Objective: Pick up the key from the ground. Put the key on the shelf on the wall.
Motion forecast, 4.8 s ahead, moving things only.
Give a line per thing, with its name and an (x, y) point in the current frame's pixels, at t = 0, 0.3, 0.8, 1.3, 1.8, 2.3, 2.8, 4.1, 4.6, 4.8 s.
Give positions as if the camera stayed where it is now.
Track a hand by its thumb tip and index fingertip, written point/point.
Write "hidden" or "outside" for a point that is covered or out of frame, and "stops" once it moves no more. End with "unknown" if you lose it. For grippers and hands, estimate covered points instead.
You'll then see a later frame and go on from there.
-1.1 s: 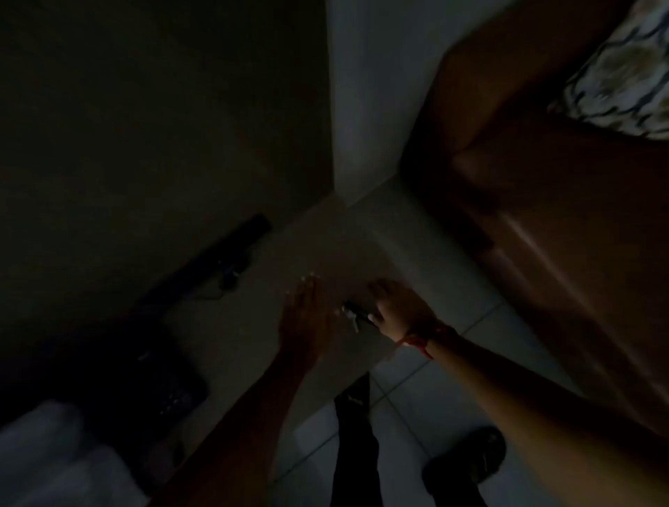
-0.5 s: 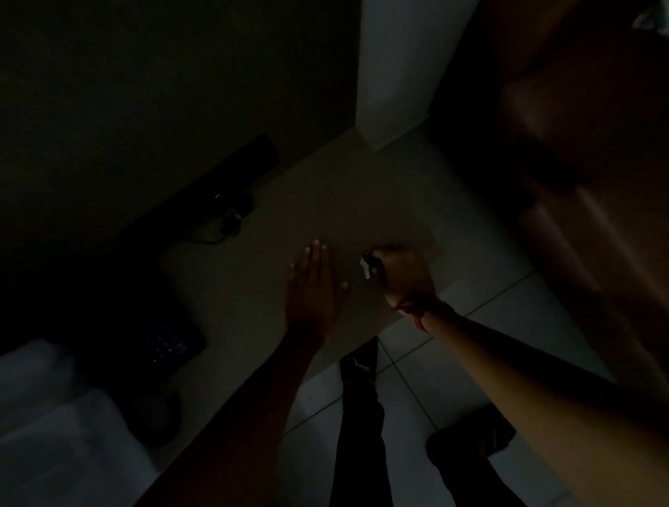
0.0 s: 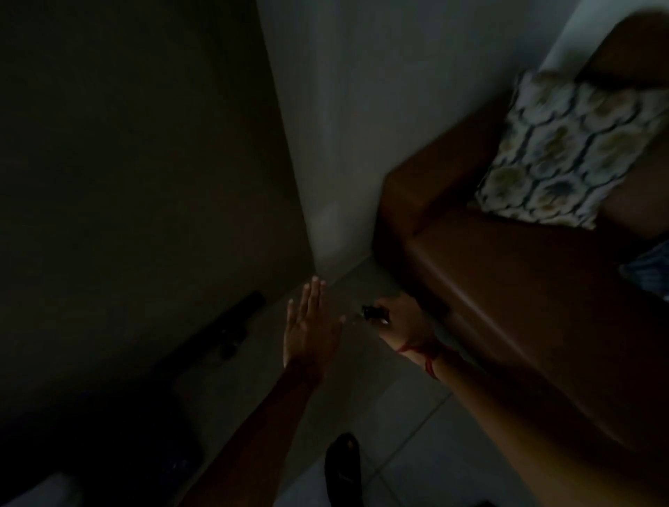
keys with black keychain: (370, 314) (557, 137) hidden hidden hidden hidden hidden hidden hidden hidden
left hand: (343, 309)/(321, 277) (469, 132)/(431, 63) unknown
right hand: (375, 314)/(380, 315) (545, 156)/(550, 139) unknown

